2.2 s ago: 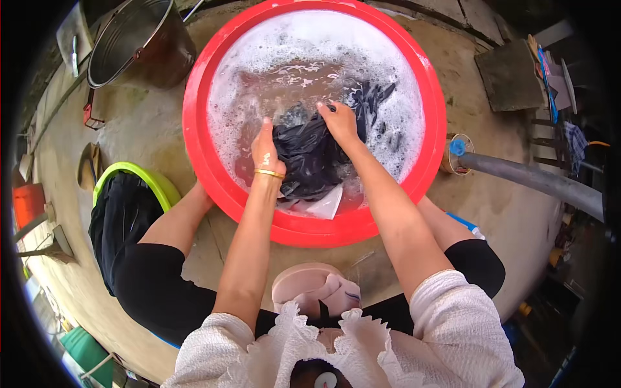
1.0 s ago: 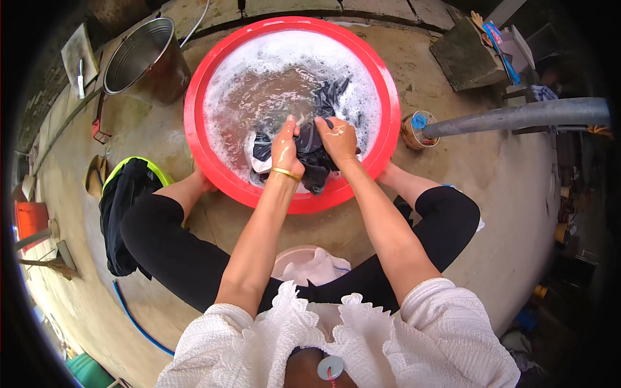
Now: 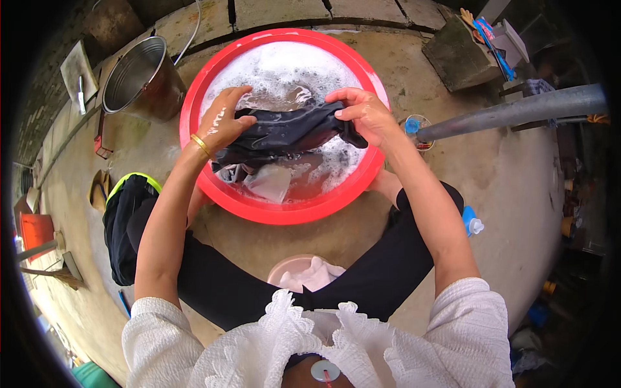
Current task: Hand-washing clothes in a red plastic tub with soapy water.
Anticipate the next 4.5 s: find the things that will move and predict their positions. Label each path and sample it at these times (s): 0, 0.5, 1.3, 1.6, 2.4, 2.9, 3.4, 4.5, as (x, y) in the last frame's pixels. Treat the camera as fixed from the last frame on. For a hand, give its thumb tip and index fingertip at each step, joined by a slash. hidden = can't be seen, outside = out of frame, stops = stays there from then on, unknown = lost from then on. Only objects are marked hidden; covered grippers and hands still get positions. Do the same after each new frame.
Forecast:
dark wet garment: (286, 134) (287, 146) (295, 139) (298, 140) (305, 163) (301, 154) (298, 155) (277, 174)
left hand: (250, 119)/(250, 88) (287, 106)/(290, 112) (263, 128)/(270, 119) (266, 132)/(271, 129) (296, 159)/(298, 148) (295, 150)/(294, 147) (293, 153)/(297, 140) (257, 188)/(270, 191)
right hand: (339, 115)/(330, 99) (311, 159)/(297, 146) (349, 123)/(344, 107) (353, 124)/(346, 109) (329, 156)/(319, 127) (320, 153)/(318, 140) (323, 145)/(319, 138) (247, 225)/(268, 216)

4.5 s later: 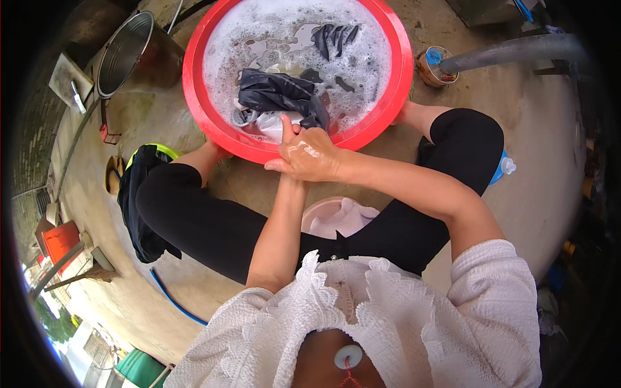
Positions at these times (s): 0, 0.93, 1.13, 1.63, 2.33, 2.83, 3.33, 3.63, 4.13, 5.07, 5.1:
dark wet garment: (303, 109) (335, 116) (316, 114) (352, 111) (339, 114) (339, 110) (336, 115) (338, 121) (345, 123) (332, 124) (327, 124)
left hand: (281, 126)/(296, 128) (321, 123)/(335, 119) (305, 126)/(318, 121) (332, 107)/(340, 105) (334, 126)/(333, 119) (338, 120)/(334, 108) (346, 133)/(346, 109) (344, 146)/(348, 117) (327, 132)/(319, 137) (319, 125)/(330, 126) (319, 125)/(330, 127)
right hand: (274, 166)/(296, 155) (316, 119)/(330, 129) (291, 138)/(306, 144) (351, 72)/(359, 88) (434, 66)/(438, 62) (442, 67)/(444, 64) (352, 120)/(341, 108) (353, 118)/(347, 111) (365, 116)/(375, 124) (322, 121)/(330, 134) (323, 121)/(330, 133)

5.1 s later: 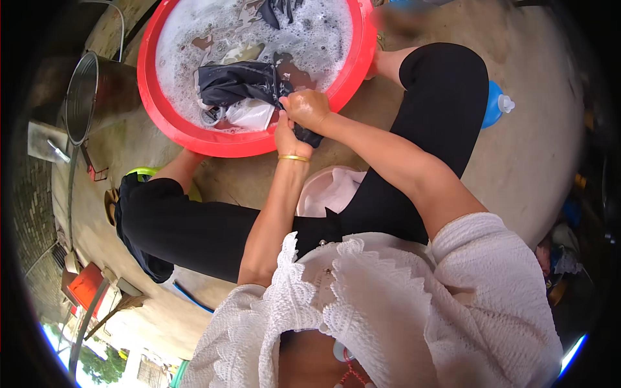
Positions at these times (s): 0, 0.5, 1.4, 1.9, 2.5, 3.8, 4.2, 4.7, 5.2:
dark wet garment: (287, 102) (279, 98) (293, 103) (277, 89) (278, 97) (302, 100) (276, 73) (301, 108) (291, 113)
left hand: (280, 106)/(292, 104) (270, 116)/(280, 117) (289, 105)/(285, 114) (271, 105)/(284, 101) (277, 110)/(289, 105) (283, 85)/(283, 84) (266, 72)/(279, 70) (277, 94)/(288, 89) (260, 95)/(271, 101)
right hand: (280, 101)/(294, 111) (263, 125)/(276, 127) (287, 63)/(299, 86) (269, 113)/(287, 115) (269, 118)/(283, 128) (311, 68)/(313, 71) (261, 88)/(274, 91) (278, 84)/(292, 90) (280, 77)/(292, 89)

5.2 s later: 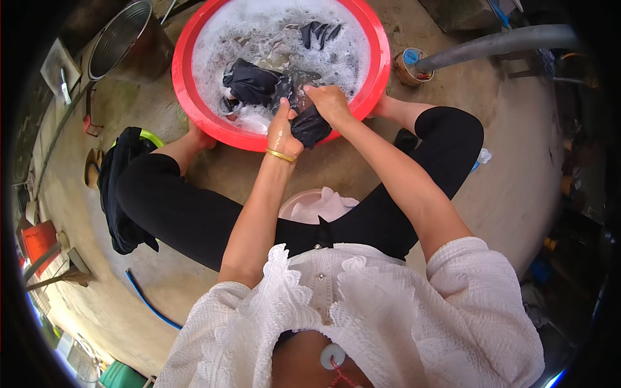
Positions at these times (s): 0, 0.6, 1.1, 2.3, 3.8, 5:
dark wet garment: (307, 121) (325, 128) (295, 126) (304, 124) (308, 122) (301, 97)
left hand: (286, 98)/(294, 105) (296, 125)/(297, 122) (265, 104)/(268, 97) (271, 115)/(277, 107) (289, 106)/(299, 105) (286, 93)/(289, 88)
right hand: (308, 88)/(313, 102) (361, 84)/(356, 94) (300, 160)/(308, 159) (338, 120)/(336, 112) (307, 76)/(300, 92) (376, 63)/(374, 61)

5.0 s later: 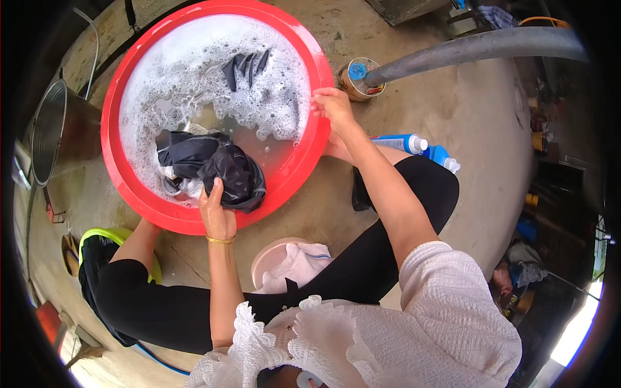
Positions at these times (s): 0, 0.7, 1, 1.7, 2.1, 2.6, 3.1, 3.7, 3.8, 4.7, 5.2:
dark wet garment: (236, 177) (243, 176) (236, 176) (235, 202) (218, 188) (228, 193) (256, 199) (226, 205) (233, 191) (263, 194) (229, 210)
left hand: (218, 179)/(220, 168) (222, 178)/(225, 169) (219, 183)/(219, 171) (205, 191)/(223, 177) (201, 185)/(220, 182) (223, 191)/(230, 185) (245, 182)/(253, 177) (215, 214)/(224, 215) (227, 191)/(235, 188) (244, 175)/(253, 171) (206, 193)/(212, 185)
right hand: (316, 97)/(314, 94) (348, 76)/(353, 72) (357, 77)/(361, 72) (252, 185)/(251, 172) (216, 219)/(224, 204) (204, 225)/(221, 223) (231, 175)/(242, 179) (208, 231)/(223, 228) (219, 208)/(233, 207) (245, 171)/(257, 174) (259, 169)/(267, 175)

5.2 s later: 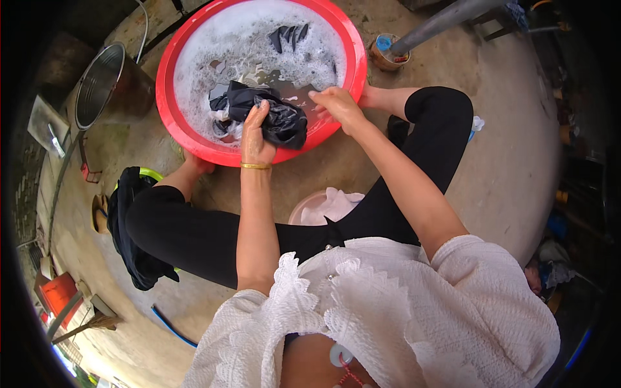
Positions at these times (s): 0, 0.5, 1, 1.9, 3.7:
dark wet garment: (281, 121) (296, 115) (297, 117) (300, 120) (311, 123)
left hand: (264, 103)/(270, 99) (266, 107)/(267, 102) (282, 113)/(278, 106) (258, 121)/(266, 114) (292, 97)/(293, 100)
right hand: (310, 94)/(315, 104) (332, 104)/(319, 99) (313, 126)/(318, 99) (330, 84)/(317, 87) (322, 96)/(322, 96)

